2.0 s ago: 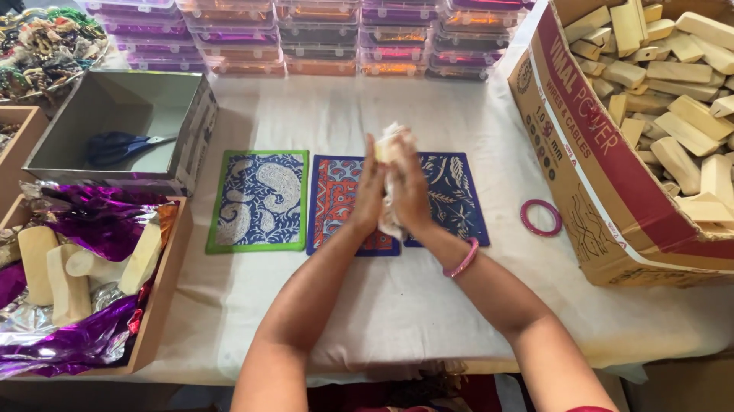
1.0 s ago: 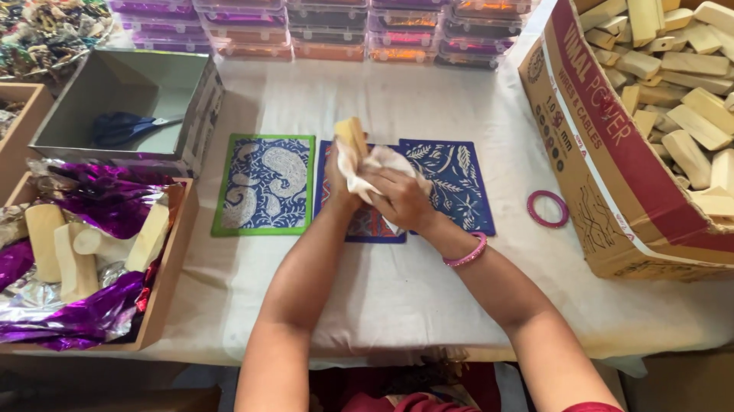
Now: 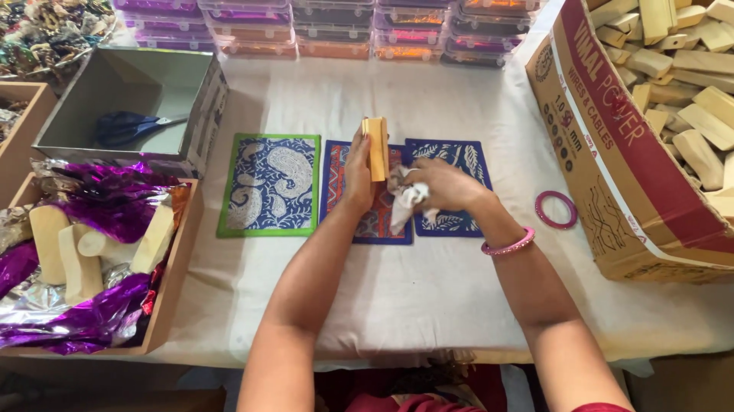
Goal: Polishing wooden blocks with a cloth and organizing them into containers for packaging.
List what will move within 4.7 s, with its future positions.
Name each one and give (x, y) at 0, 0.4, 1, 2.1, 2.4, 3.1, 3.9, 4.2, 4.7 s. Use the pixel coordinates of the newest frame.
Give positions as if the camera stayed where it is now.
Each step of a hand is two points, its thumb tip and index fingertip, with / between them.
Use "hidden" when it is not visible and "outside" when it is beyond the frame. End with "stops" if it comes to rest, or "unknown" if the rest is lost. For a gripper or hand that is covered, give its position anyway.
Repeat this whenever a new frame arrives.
white cloth: (407, 197) (402, 136) (395, 169) (416, 134) (426, 144) (419, 146) (409, 131) (421, 154) (382, 143)
pair of wooden blocks: (375, 149) (391, 173) (374, 148) (404, 172) (409, 167) (411, 163) (399, 159) (409, 167) (373, 171)
left hand: (366, 137)/(368, 120) (379, 143)/(398, 138) (369, 138)/(350, 117) (409, 176)/(399, 132) (408, 181)/(379, 116) (414, 176)/(389, 124) (384, 138)/(399, 129) (400, 145)/(406, 129) (363, 137)/(376, 125)
right hand: (411, 201)/(400, 174) (393, 163)/(387, 129) (388, 173)/(398, 148) (420, 156)/(415, 137) (418, 158)/(410, 143) (423, 163)/(416, 147) (406, 158)/(407, 130) (426, 142)/(422, 126) (387, 166)/(380, 142)

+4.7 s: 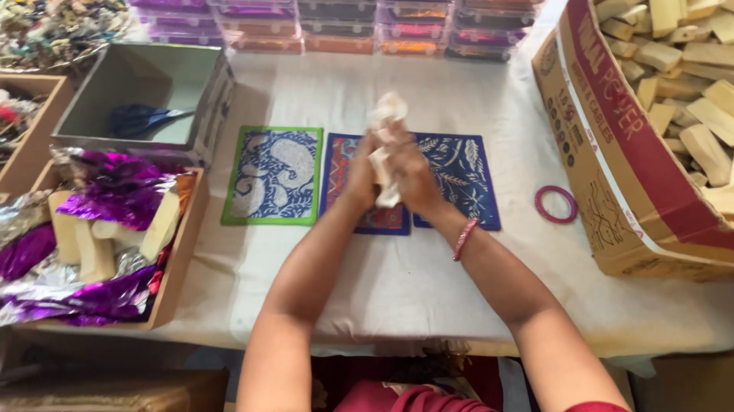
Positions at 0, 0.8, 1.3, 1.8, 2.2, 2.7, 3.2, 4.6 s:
white cloth: (388, 137) (454, 150) stops
pair of wooden blocks: (376, 164) (341, 180) (341, 180) (341, 180) (341, 180) (341, 180) (373, 178) (368, 158)
purple and silver foil sheet: (115, 191) (115, 191) (111, 171) (112, 181) (120, 179) (246, 147) (346, 164) (361, 148)
left hand: (369, 132)/(384, 121) (137, 148)/(106, 145) (114, 241)/(78, 200) (130, 244)/(95, 208) (128, 237)/(87, 216) (174, 174)/(120, 131) (350, 207)/(354, 166) (363, 187)/(368, 162)
right hand: (391, 160)/(385, 137) (321, 178)/(316, 171) (127, 211)/(113, 187) (135, 177)/(127, 171) (135, 130)/(126, 130) (309, 109)/(307, 103) (385, 191)/(381, 134) (382, 192)/(386, 147)

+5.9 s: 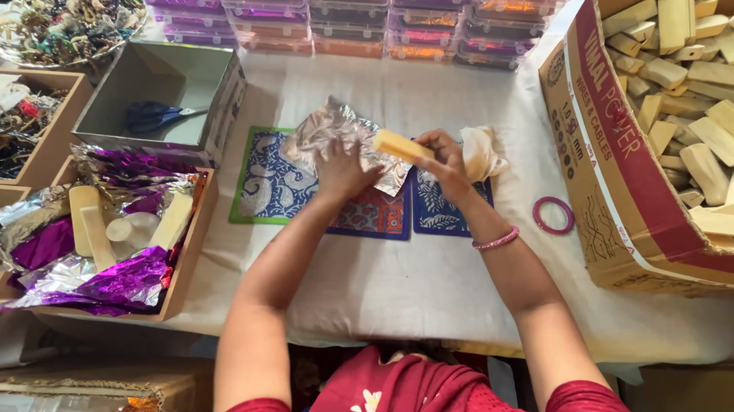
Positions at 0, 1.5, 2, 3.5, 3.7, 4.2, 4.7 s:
pair of wooden blocks: (403, 148) (386, 167) hidden hidden hidden hidden hidden
purple and silver foil sheet: (344, 147) (377, 150) (375, 151) (376, 165) (378, 170) (379, 169) (392, 173)
left hand: (380, 169)/(358, 138) (375, 187)/(376, 171) (374, 169)/(367, 167) (381, 187)/(367, 174) (379, 183)/(368, 175) (380, 182)/(374, 172) (385, 190)/(378, 171)
right hand: (414, 162)/(415, 145) (396, 187)/(403, 180) (395, 178)/(391, 164) (391, 183)/(392, 172) (390, 180)/(392, 173) (390, 178)/(392, 171) (387, 160)/(393, 155)

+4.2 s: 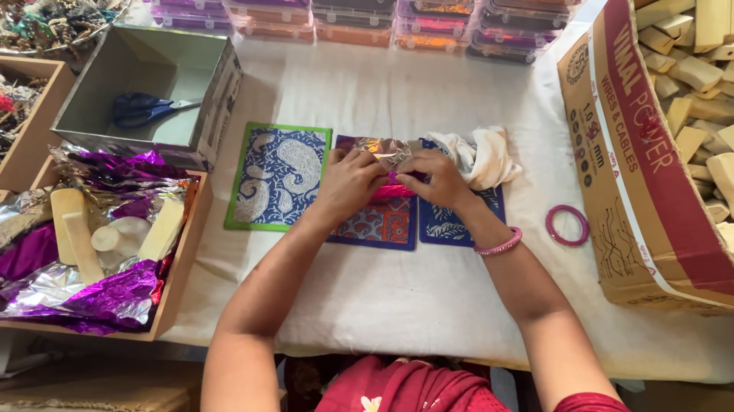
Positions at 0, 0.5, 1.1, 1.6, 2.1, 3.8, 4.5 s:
purple and silver foil sheet: (388, 169) (401, 173) (391, 179) (389, 185) (375, 175) (402, 140) (399, 148)
left hand: (389, 183)/(383, 172) (394, 191)/(387, 172) (386, 194)/(374, 152) (381, 188)/(378, 174) (358, 176)/(353, 168) unknown
right hand: (399, 179)/(401, 171) (396, 158)/(402, 153) (402, 180)/(410, 175) (399, 192)/(397, 174) (401, 185)/(396, 166) (424, 157)/(427, 138) (422, 162)/(421, 146)

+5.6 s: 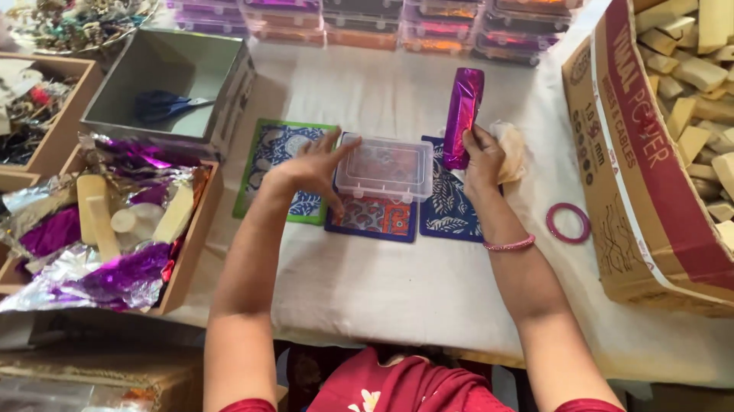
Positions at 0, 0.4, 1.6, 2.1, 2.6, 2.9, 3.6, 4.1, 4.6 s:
purple and silver foil sheet: (462, 118) (371, 189) (377, 152) (384, 156) (390, 158) (395, 151) (383, 153) (392, 150) (374, 83)
clear plastic container: (384, 168) (386, 155) (388, 156) (391, 163) (394, 164) (396, 160) (393, 164) (390, 162) (374, 86)
left hand: (342, 217)/(362, 139) (357, 186)/(349, 136) (355, 179)/(350, 119) (371, 158)/(368, 152) (367, 155)/(368, 145) (376, 165)/(367, 141) (379, 176)/(372, 162) (378, 219)/(386, 152) (390, 185)/(388, 151)
right hand: (466, 131)/(468, 122) (409, 194)/(400, 172) (397, 154)/(390, 139) (396, 153)/(387, 143) (408, 151)/(413, 140) (403, 155)/(415, 137) (409, 158)/(417, 149) (415, 196)/(420, 170) (377, 118)/(381, 92)

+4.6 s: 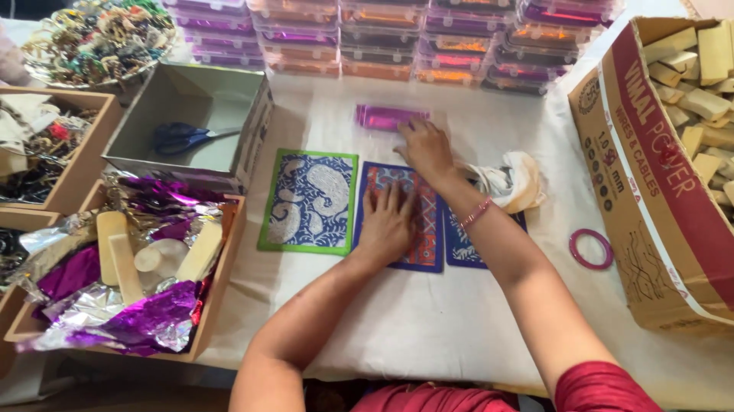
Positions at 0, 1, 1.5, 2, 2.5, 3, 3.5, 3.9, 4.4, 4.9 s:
white cloth: (510, 182) (510, 182) (510, 182) (510, 182) (510, 182) (455, 180) (421, 158) (433, 198) (421, 150) (400, 185)
purple and silver foil sheet: (390, 118) (374, 99) stops
clear plastic container: (390, 121) (374, 102) stops
pale wooden block: hidden hidden outside outside (427, 202) (377, 170) (395, 184) (381, 179) (401, 191) (395, 195)
pale wooden block: hidden hidden hidden outside (452, 210) (412, 241) stops
left hand: (412, 219)/(410, 186) (411, 224)/(413, 198) (413, 230)/(415, 203) (418, 229)/(420, 203) (412, 187)/(421, 176) (362, 153)/(364, 140) (400, 171)/(402, 152) (367, 163)/(376, 152) (404, 174)/(412, 160) (397, 177)/(405, 169)
right hand: (396, 152)/(399, 127) outside (733, 227)/outside outside (436, 227)/(450, 195) (457, 198)/(455, 189) (417, 168)/(425, 156) (431, 209)/(442, 190) (410, 155)/(423, 142) (402, 192)/(406, 180)

